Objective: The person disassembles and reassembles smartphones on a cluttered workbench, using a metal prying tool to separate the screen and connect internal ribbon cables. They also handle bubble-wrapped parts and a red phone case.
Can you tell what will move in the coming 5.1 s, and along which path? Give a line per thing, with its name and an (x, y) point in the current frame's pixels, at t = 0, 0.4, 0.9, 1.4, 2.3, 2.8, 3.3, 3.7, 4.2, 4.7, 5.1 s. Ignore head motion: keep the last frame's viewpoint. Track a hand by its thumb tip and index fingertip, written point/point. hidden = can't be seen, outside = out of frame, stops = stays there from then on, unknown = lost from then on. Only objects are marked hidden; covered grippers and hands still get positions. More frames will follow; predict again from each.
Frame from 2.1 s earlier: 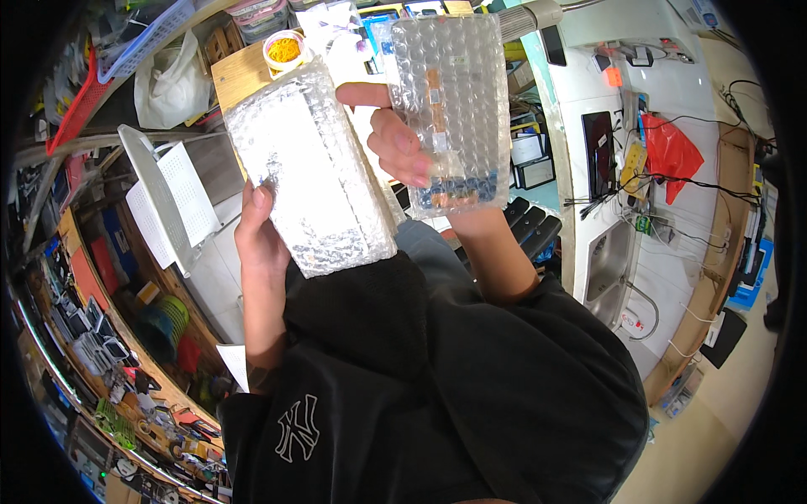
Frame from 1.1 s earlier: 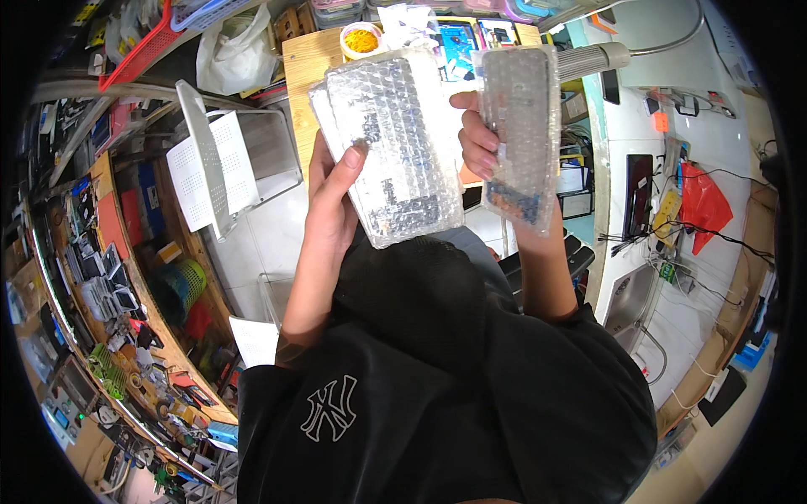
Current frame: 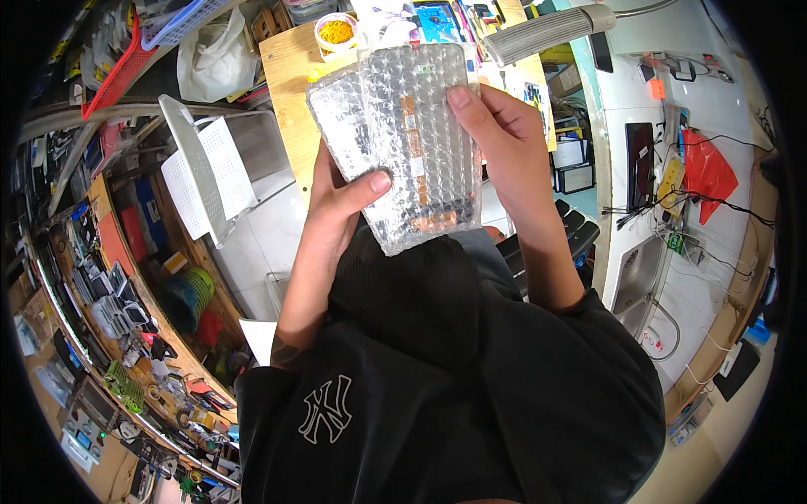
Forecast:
stack of bubble-wrapped screens: (385, 149) (396, 147) (425, 154) (421, 164) (427, 166) (435, 162) (434, 155) (423, 158) (425, 157) (428, 159) (477, 170)
single bubble-wrapped screen: (422, 139) (427, 137) (495, 156) (480, 181) (491, 185) (506, 179) (512, 170) (500, 174) (491, 175) (498, 177) hidden
left hand: (388, 177)/(361, 118) (370, 181)/(355, 116) (392, 162)/(361, 111) (383, 162)/(355, 113) (385, 157)/(356, 111) (363, 149)/(341, 113) (351, 140)/(341, 109) (332, 147)/(348, 119) (374, 150)/(363, 120) (378, 154)/(368, 124) (312, 126)/(355, 108)
right hand: (455, 91)/(442, 117) (428, 120)/(430, 97) (497, 148)/(488, 118) (488, 174)/(467, 136) (499, 179)/(475, 140) (510, 168)/(487, 138) (521, 167)/(488, 136) (508, 167)/(480, 134) (494, 169)/(466, 134) (505, 168)/(472, 136) (521, 173)/(483, 143)

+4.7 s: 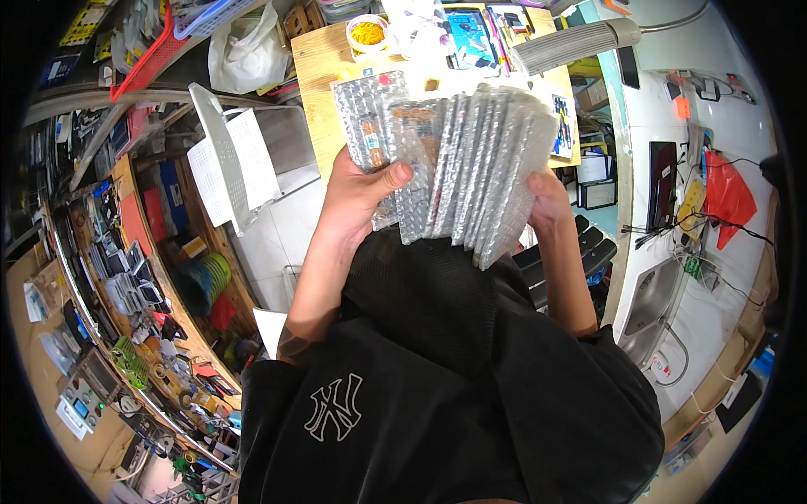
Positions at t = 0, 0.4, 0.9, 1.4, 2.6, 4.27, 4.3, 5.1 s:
stack of bubble-wrapped screens: (451, 164) (499, 178) (455, 157) (474, 154) (408, 12) hidden hidden hidden
cream printed cardboard box: hidden hidden hidden hidden hidden (402, 128) (410, 134) (478, 151)
left hand: (403, 156)/(395, 126) (340, 124)/(383, 109) (417, 103)/(410, 100) (423, 130)/(407, 113) (357, 60)/(347, 58) (395, 126)/(377, 69) (405, 132)/(389, 73) (481, 145)/(467, 97)
right hand: (527, 178)/(497, 145) (543, 184)/(507, 152) (465, 155)/(449, 117) (467, 155)/(485, 130) (455, 115)/(461, 49) (451, 109)/(404, 100) (459, 116)/(412, 102) (515, 162)/(486, 145)

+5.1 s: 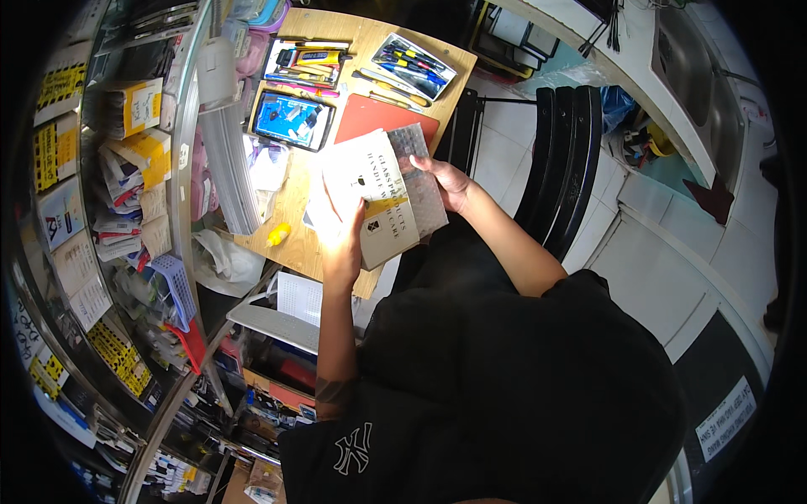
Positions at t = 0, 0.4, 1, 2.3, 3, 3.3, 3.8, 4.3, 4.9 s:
stack of bubble-wrapped screens: (420, 176) (397, 177) (423, 163) (313, 316) (294, 353) (300, 357) (315, 365) (325, 339) (325, 314)
cream printed cardboard box: (372, 199) (335, 211) (349, 200) hidden hidden hidden hidden hidden hidden
left hand: (362, 201)/(322, 176) (303, 219)/(307, 202) (316, 209)/(326, 190) (325, 339)/(310, 280) (299, 369)/(279, 328) (306, 373)/(286, 334) (313, 373)/(295, 340) (306, 345)/(304, 310) (293, 326)/(278, 294)
right hand: (412, 155)/(386, 165) (390, 161)/(364, 156) (425, 135)/(403, 144) (304, 301)/(296, 280) (300, 337)/(292, 313) (314, 346)/(304, 312) (337, 367)/(321, 330) (353, 350)/(344, 303) (379, 313)/(374, 258)

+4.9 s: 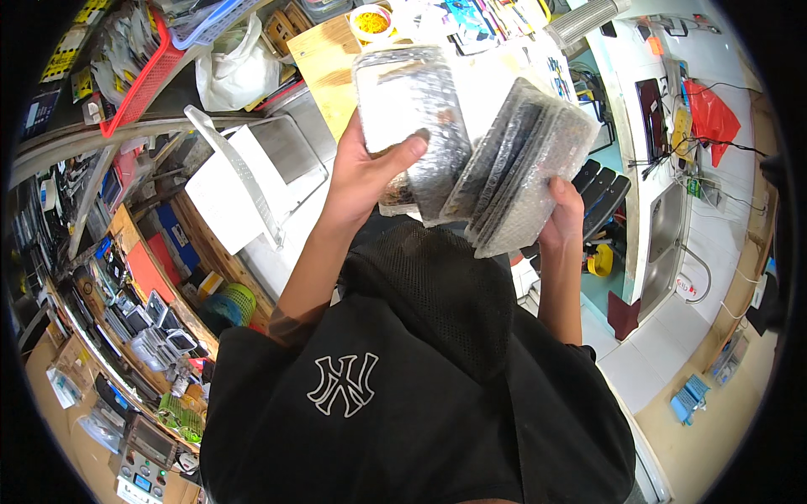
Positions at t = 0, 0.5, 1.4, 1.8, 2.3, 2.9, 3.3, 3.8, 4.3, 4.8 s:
stack of bubble-wrapped screens: (467, 149) (479, 138) (520, 124) (483, 118) (484, 115) (485, 112) (480, 101) (485, 110) (475, 110) (472, 107)
replacement screen with orange ribbon cable: hidden hidden (432, 119) (414, 128) (391, 121) (373, 115) (406, 109) (522, 133) (520, 143) (505, 157)
bubble-wrap sleeve: hidden hidden (433, 122) (416, 130) (392, 123) (375, 117) (409, 111) (522, 135) (519, 145) (504, 159)
left hand: (409, 132)/(398, 95) (435, 119)/(406, 82) (402, 120)/(374, 92) (387, 116)/(365, 96) (361, 108)/(349, 85) (342, 100)/(338, 75) (384, 91)/(371, 66) (445, 97)/(442, 79) (466, 117)/(457, 112) (447, 114)/(439, 103)
right hand: (547, 180)/(518, 148) (550, 158)/(520, 129) (549, 119)/(517, 102) (502, 100)/(509, 85) (490, 91)/(503, 69) (474, 95)/(486, 76) (469, 97)/(484, 77) (539, 136)/(537, 126) (529, 143)/(526, 135) (504, 135)/(499, 128)

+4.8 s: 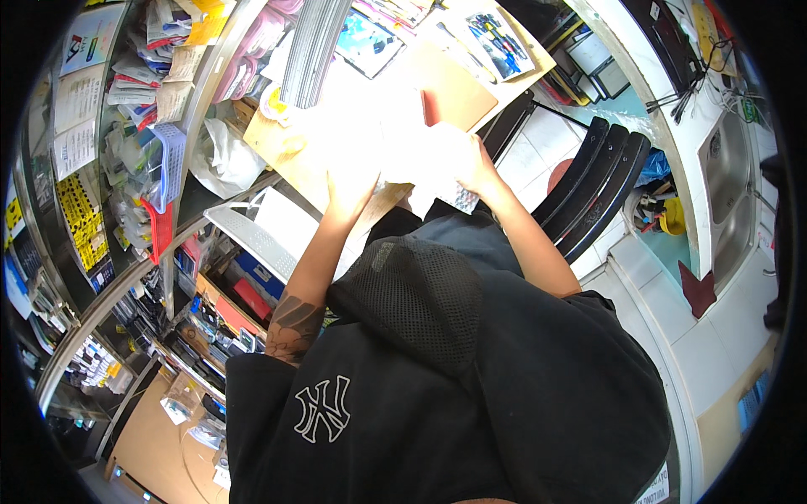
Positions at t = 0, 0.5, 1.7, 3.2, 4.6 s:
stack of bubble-wrapped screens: (391, 136) (392, 134) (332, 172) hidden hidden
cream printed cardboard box: (393, 141) (394, 140) (345, 162) hidden hidden
replacement screen with orange ribbon cable: (448, 174) (447, 190) (413, 231) (200, 296) (315, 386)
bubble-wrap sleeve: (448, 176) (448, 193) (427, 219) (202, 285) (318, 426)
left hand: (376, 151)/(369, 140) (395, 149)/(384, 134) (333, 190)/(289, 165) (235, 323)/(228, 295) (311, 434)/(319, 443)
right hand: (435, 151)/(434, 141) (431, 166)/(435, 158) (393, 191)/(367, 157) (183, 294)/(182, 280) (300, 382)/(304, 382)

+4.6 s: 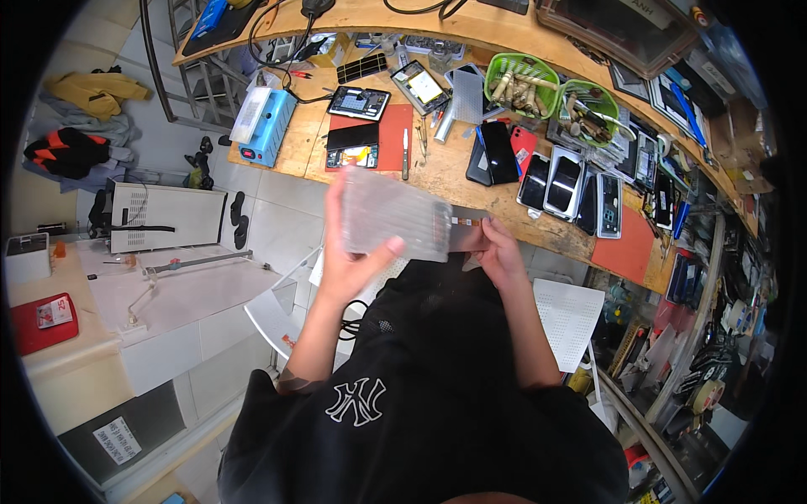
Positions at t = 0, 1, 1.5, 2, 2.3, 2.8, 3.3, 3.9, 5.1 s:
replacement screen with orange ribbon cable: (451, 229) (408, 160) (336, 180) (328, 141) (333, 116) (326, 120) stops
bubble-wrap sleeve: (395, 218) (307, 137) (298, 137) stops
left hand: (401, 242)/(349, 165) (306, 124)/(300, 115) (326, 185)/(334, 173) (320, 146)/(325, 138) (326, 123)/(330, 113) (319, 127)/(323, 119) stops
right hand: (484, 220)/(474, 213) (426, 143)/(429, 141) (400, 127)/(420, 116) (433, 99)/(448, 75) (432, 100)/(443, 78) (430, 91)/(445, 79) (425, 101)/(441, 83) (430, 94)/(447, 79) (424, 105)/(438, 80)

